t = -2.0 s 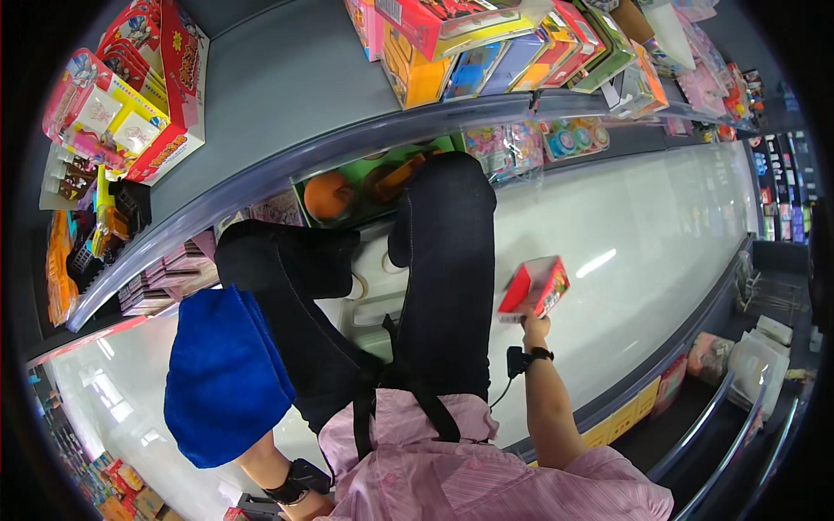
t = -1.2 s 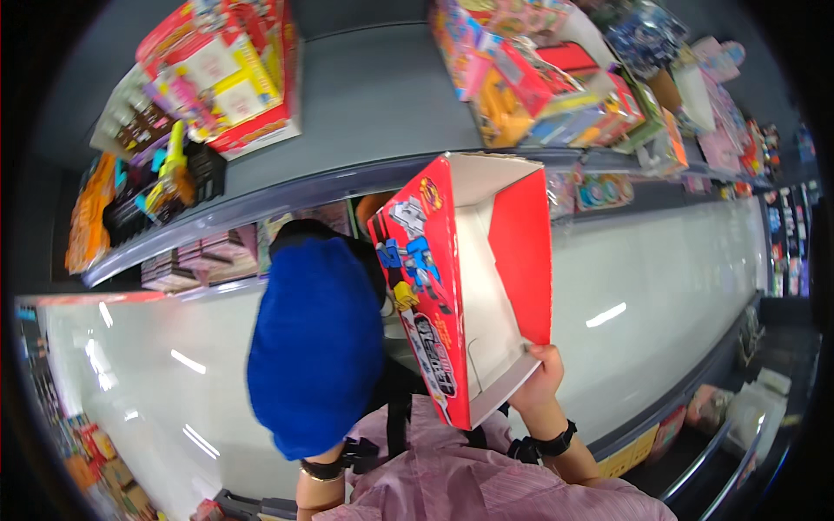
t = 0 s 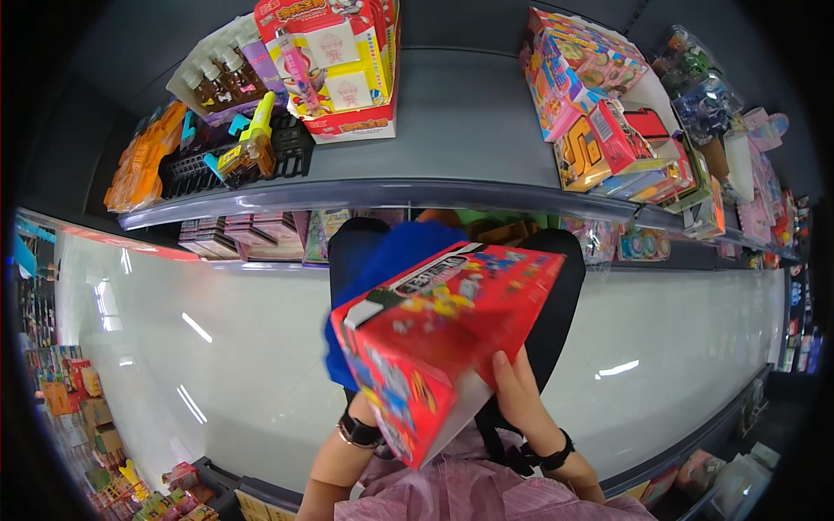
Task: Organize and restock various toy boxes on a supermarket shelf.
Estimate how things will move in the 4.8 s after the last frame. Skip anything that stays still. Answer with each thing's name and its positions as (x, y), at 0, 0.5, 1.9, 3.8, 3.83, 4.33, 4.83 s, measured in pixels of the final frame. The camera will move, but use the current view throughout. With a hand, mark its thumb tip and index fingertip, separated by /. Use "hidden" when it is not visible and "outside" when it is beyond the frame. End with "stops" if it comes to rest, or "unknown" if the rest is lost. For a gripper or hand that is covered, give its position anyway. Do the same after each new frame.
red cardboard display box: (443, 339) (500, 297) (419, 322) (418, 317) (418, 317) (487, 288) (464, 392)
blue cleaning cloth: (384, 267) (407, 379) (406, 313) (454, 338) (454, 336) (367, 370) (352, 369)
left hand: (395, 355)/(408, 334) (421, 336)/(446, 323) (432, 342)/(437, 311) (444, 390)/(451, 376) (443, 387)/(450, 370) (419, 374)/(408, 336) (342, 384)/(345, 358)
right hand: (502, 352)/(494, 329) (513, 309)/(506, 287) (483, 384)/(491, 329) (505, 387)/(511, 332) (506, 387)/(513, 332) (535, 359)/(547, 325) (515, 393)/(531, 381)

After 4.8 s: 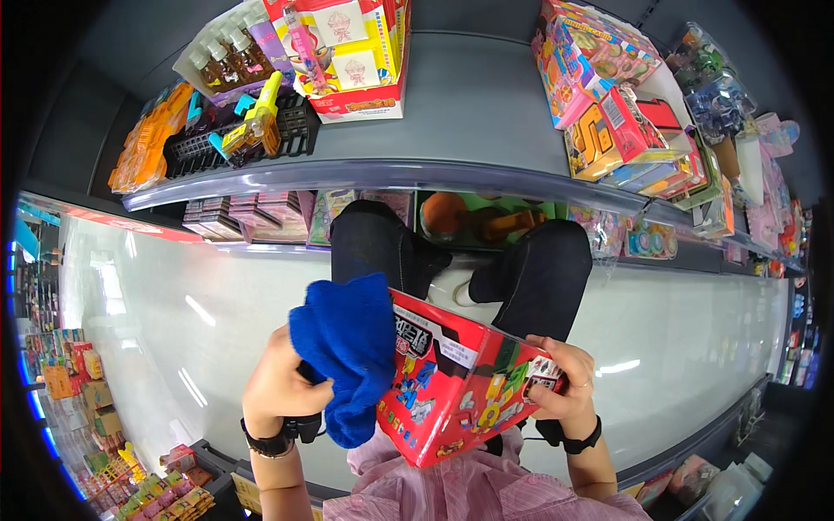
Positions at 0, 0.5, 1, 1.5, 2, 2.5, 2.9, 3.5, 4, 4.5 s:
red cardboard display box: (463, 380) (455, 377) (477, 357) (481, 340) (461, 301) (668, 160) (774, 150) (764, 115) (740, 155) (740, 181)
blue cleaning cloth: (348, 352) (343, 354) (329, 338) (369, 344) (422, 355) (297, 309) (305, 310) (308, 311) (498, 108) (492, 97)
left hand: (338, 367)/(342, 341) (345, 390)/(348, 356) (345, 374)/(328, 327) (362, 375)/(367, 354) (427, 407)/(425, 373) (302, 327)/(281, 299) (303, 331)/(280, 300) (313, 326)/(291, 292) (483, 130)/(487, 99) (522, 118)/(524, 86)
right hand: (515, 383)/(532, 371) (502, 381)/(518, 356) (557, 326)/(599, 287) (499, 372)/(523, 332) (479, 341)/(533, 260) (715, 236)/(709, 202) (787, 240)/(780, 218) (779, 217)/(769, 188) (754, 276)/(748, 251) (745, 288)/(740, 260)

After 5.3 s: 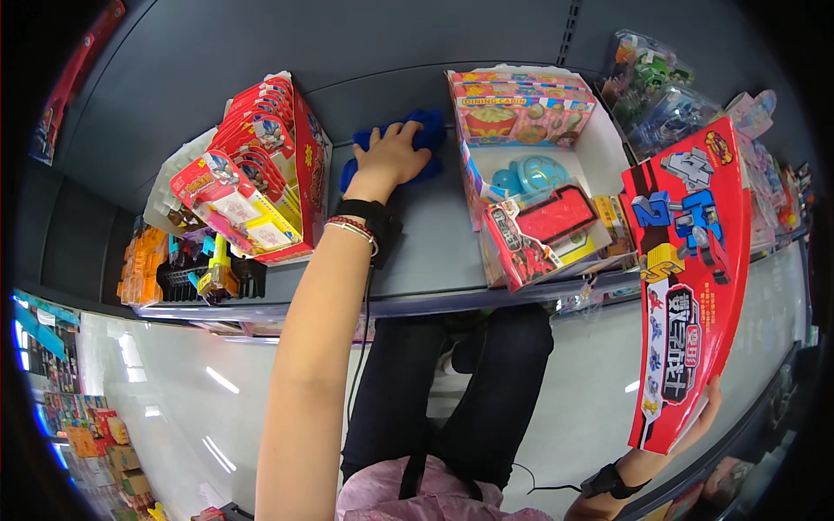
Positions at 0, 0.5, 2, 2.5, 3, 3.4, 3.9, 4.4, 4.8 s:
red cardboard display box: (687, 280) (678, 281) (653, 278) (697, 284) (696, 263) (669, 282) (597, 260) (392, 301) (395, 255)
blue cleaning cloth: (397, 150) (368, 152) (367, 181) (372, 154) (385, 184) (420, 241) (370, 286) (297, 406) (313, 417)
left hand: (423, 150)/(411, 121) (390, 155)/(380, 128) (393, 181)/(376, 139) (388, 153)/(381, 126) (413, 185)/(408, 153) (428, 260)/(437, 214) (356, 319)/(369, 277) (297, 432)/(279, 396) (312, 443)/(297, 408)
right hand: (717, 373)/(699, 353) (710, 377)/(694, 355) (695, 386)/(679, 362) (693, 384)/(698, 367) (685, 374)/(698, 352) (667, 392)/(695, 365) (664, 383)/(648, 341) (466, 399)/(492, 335) (438, 347)/(477, 287)

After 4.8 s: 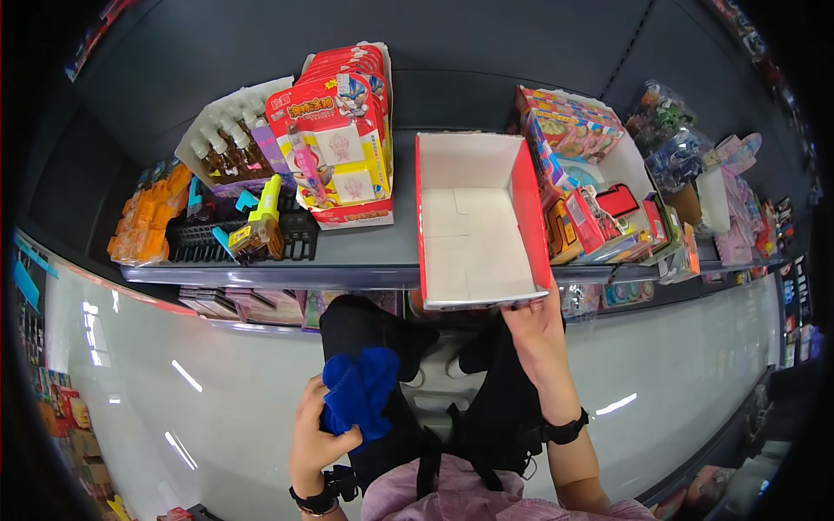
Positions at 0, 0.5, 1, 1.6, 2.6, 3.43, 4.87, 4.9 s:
red cardboard display box: (478, 224) (476, 212) (473, 149) stops
blue cleaning cloth: (358, 393) (345, 394) (349, 390) (330, 376) (445, 371) (450, 343) (417, 382) (415, 382)
left hand: (352, 424)/(341, 383) (341, 427)/(328, 388) (346, 421)/(332, 382) (325, 398)/(329, 367) (377, 375)/(389, 350) (375, 379)/(357, 351) (429, 408)/(415, 375) (432, 408)/(415, 374)
right hand: (511, 309)/(537, 262) (468, 304)/(479, 280) (459, 206)/(471, 202) (405, 394)/(400, 325) (501, 350)/(486, 331) (547, 338)/(516, 305) (489, 361)/(470, 346) (489, 359)/(465, 348)

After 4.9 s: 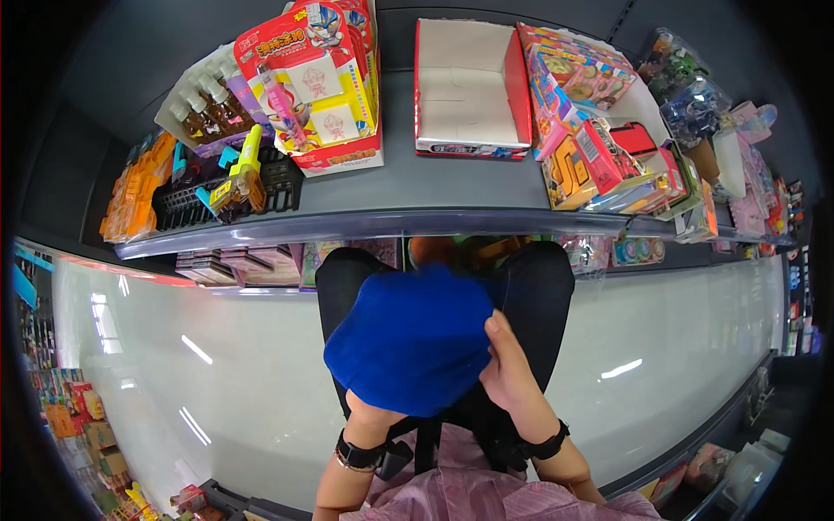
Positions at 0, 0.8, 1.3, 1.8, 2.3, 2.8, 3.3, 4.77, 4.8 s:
blue cleaning cloth: (410, 341) (369, 340) (362, 356) (366, 365) hidden hidden hidden (405, 363) (406, 363)
small red toy box: (620, 152) (620, 152) (636, 151) (408, 323) (389, 359) (462, 310) (443, 347) (462, 372) (462, 374)
left hand: (430, 370)/(410, 332) (425, 333)/(389, 275) (353, 382)/(347, 341) (378, 363)/(378, 324) unknown
right hand: (494, 316)/(467, 302) (499, 296)/(559, 229) (600, 176)/(708, 149) (399, 389)/(461, 289) (421, 418)/(416, 346) (473, 309)/(484, 272) (439, 361)/(458, 304) (433, 403)/(469, 317) (435, 405)/(468, 319)

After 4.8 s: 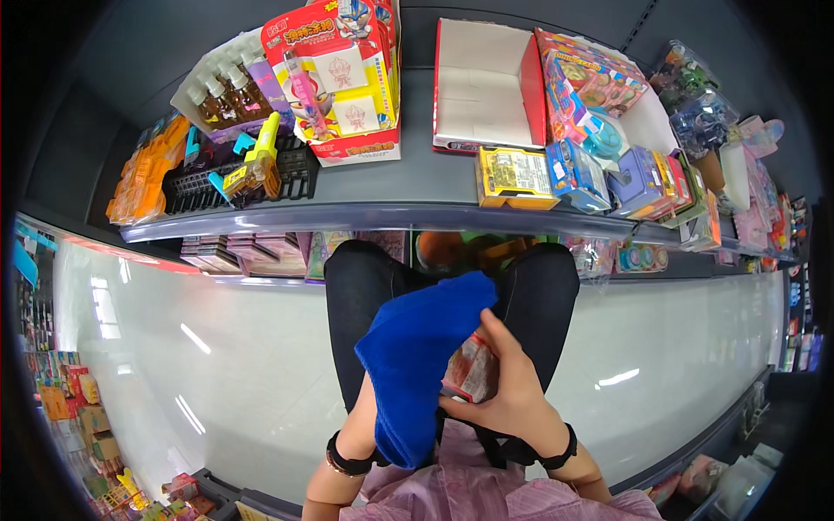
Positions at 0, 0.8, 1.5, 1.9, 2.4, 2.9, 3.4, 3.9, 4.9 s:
blue cleaning cloth: (414, 354) (384, 353) (322, 356) (320, 348) (306, 336) (322, 325) (322, 345) (335, 354) (338, 351)
small red toy box: (469, 367) (459, 347) (453, 259) (488, 49) (462, 51) (466, 49) (457, 45) stops
small yellow toy box: (516, 178) (516, 178) (516, 178) (516, 178) (516, 178) (516, 178) (516, 178) (513, 170) (568, 165)
left hand: (436, 373)/(428, 325) (460, 346)/(435, 283) (385, 314)/(366, 286) (367, 303)/(354, 288) (347, 310)/(332, 288) (357, 311)/(342, 288) (361, 320)/(345, 295) (367, 325)/(350, 301) (371, 321)/(354, 295)
right hand: (442, 397)/(479, 313) (445, 382)/(505, 305) (495, 276)/(507, 180) (497, 44)/(486, 8) (473, 46)/(481, 24) (472, 44)/(482, 22) (482, 210)/(473, 145) (514, 202)/(503, 151) (556, 202)/(567, 148)

